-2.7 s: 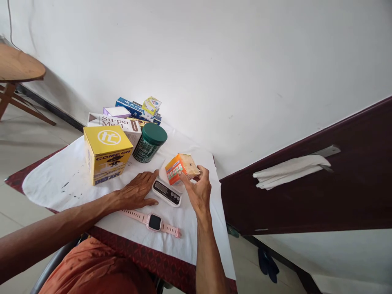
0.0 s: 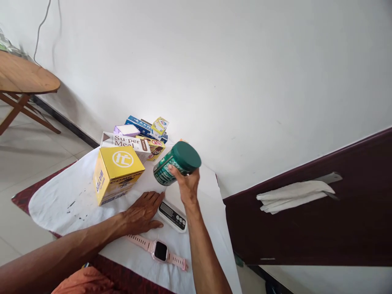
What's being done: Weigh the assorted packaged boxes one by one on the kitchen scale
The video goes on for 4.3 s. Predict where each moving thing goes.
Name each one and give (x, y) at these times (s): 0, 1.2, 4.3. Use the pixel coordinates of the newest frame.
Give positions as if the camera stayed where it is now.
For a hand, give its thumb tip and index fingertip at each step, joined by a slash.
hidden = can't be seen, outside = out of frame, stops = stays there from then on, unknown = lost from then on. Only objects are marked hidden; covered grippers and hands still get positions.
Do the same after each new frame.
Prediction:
green canister: (177, 164) (194, 190) (197, 155)
yellow WATER box: (118, 173) (118, 173) (187, 183)
right hand: (171, 165)/(185, 153) (187, 203)/(203, 188) (177, 199)/(208, 188)

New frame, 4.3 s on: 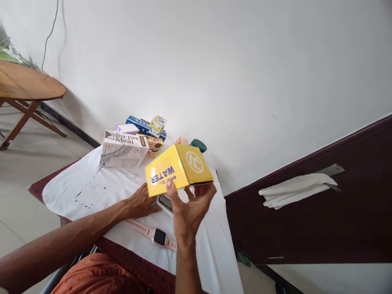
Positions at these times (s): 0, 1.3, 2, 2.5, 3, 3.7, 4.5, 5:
yellow WATER box: (178, 169) (195, 182) (211, 170) (209, 163) (209, 159) stops
white Super Meal box: (124, 149) (124, 149) (124, 149) (124, 149) (124, 149) (121, 150) (158, 156) (190, 187)
right hand: (170, 182)/(199, 173) (183, 193)/(204, 190) (201, 173)/(216, 176) (206, 164)/(211, 166) (199, 157)/(205, 157) (127, 158)/(138, 133) (167, 170)/(179, 156) (199, 198)/(210, 187)

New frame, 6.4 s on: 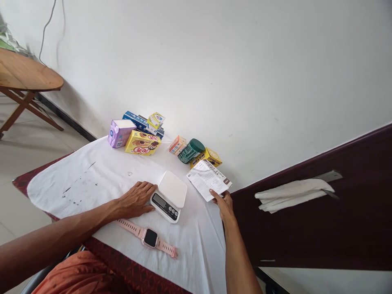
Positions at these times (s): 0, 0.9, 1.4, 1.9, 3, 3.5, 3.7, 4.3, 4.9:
purple tissue pack: (121, 133) (121, 133) (111, 131) (98, 127) (179, 189) (177, 187) (180, 184) (188, 160) (181, 159)
left hand: (156, 207)/(160, 191) (155, 209)/(158, 192) (157, 209)/(154, 199) (157, 210)/(155, 196) (155, 208)/(159, 192) stops
right hand: (210, 189)/(217, 187) (165, 150)/(176, 144) (111, 131)/(129, 122) (101, 129)/(120, 113) (179, 193)/(200, 178) (173, 179)/(200, 175) (179, 182)/(199, 176) (191, 165)/(198, 157) (185, 156)/(188, 147)

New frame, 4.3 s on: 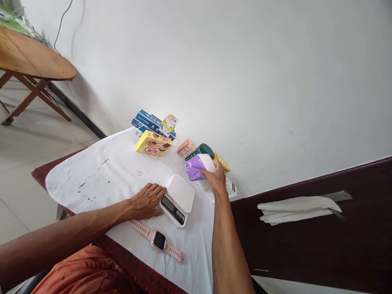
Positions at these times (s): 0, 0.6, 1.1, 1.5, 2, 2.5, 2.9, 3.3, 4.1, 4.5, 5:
yellow chocolate snack box: (153, 144) (153, 144) (153, 145) (152, 147) (191, 178) (191, 189) (194, 190) (220, 203) (216, 198) stops
left hand: (164, 213)/(169, 195) (164, 213)/(169, 196) (164, 213)/(168, 196) (164, 213)/(167, 196) (164, 213)/(169, 196) (164, 211)/(169, 195) (163, 211)/(168, 195) (165, 210)/(169, 195) (162, 210)/(171, 193) (161, 215)/(169, 188) (169, 152)/(166, 131)
right hand: (202, 171)/(209, 163) (196, 161)/(199, 152) (163, 151)/(166, 138) (161, 152)/(163, 146) (200, 186)/(204, 180) (202, 204)/(212, 190) (203, 206)/(207, 197) (227, 216)/(232, 214) (204, 208)/(199, 207) (199, 206)/(192, 204) (199, 211)/(195, 207)

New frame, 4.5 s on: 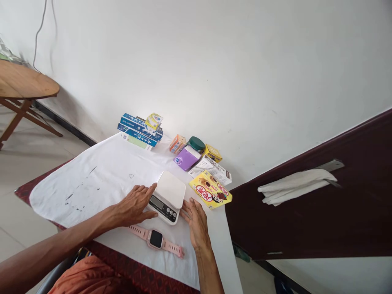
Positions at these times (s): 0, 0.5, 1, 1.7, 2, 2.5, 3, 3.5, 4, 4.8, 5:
yellow and white soap box: (154, 122) (154, 122) (154, 117) (162, 190) (163, 192) (163, 191) (188, 164) (223, 159) stops
blue and white soap box: (151, 130) (151, 130) (151, 130) (151, 130) (151, 130) (151, 130) (151, 130) (151, 130) (151, 130) (158, 121) (167, 122)
left hand: (155, 213)/(160, 186) (154, 150)/(148, 130) (156, 122)/(148, 115) (159, 198)/(161, 183) (158, 200)/(162, 180) (161, 198)/(164, 180) (187, 171)/(184, 159) (220, 163)/(223, 154) (217, 169)/(221, 153) (164, 122)/(154, 118) (170, 128)/(163, 118)
right hand: (191, 198)/(186, 198) (192, 203)/(190, 200) (193, 205)/(191, 204) (193, 206)/(191, 203) (193, 206)/(192, 202) (185, 203)/(186, 201) stops

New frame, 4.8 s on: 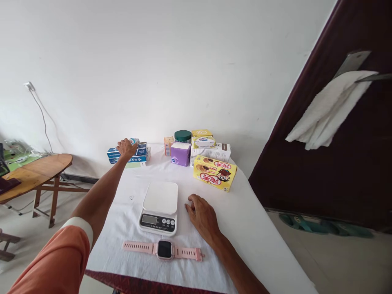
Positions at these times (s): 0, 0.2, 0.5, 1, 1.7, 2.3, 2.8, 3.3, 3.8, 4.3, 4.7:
blue and white soap box: (133, 143) (136, 141) (162, 185) (164, 192) (182, 154) (207, 134) stops
blue toothpaste box: (126, 151) (126, 151) (126, 151) (126, 151) (126, 151) (126, 151) (126, 151) (128, 152) (126, 154) (152, 192) (154, 194)
left hand: (138, 141)/(131, 142) (140, 144)/(133, 139) (163, 190)/(162, 176) (165, 203)/(165, 180) (182, 162)/(179, 151) (206, 138)/(202, 133) (174, 153)/(170, 142) (139, 159)/(134, 146) (129, 157)/(133, 148) (149, 197)/(159, 187) (149, 199)/(158, 182)
right hand: (188, 205)/(187, 203) (189, 205)/(187, 203) (188, 204)/(186, 202) (189, 205)/(187, 202) (190, 205)/(187, 203) (188, 206)/(187, 203) (189, 205)/(187, 205) (188, 204)/(186, 205) (188, 205)/(186, 204) (191, 192)/(191, 195) (157, 199)/(163, 182)

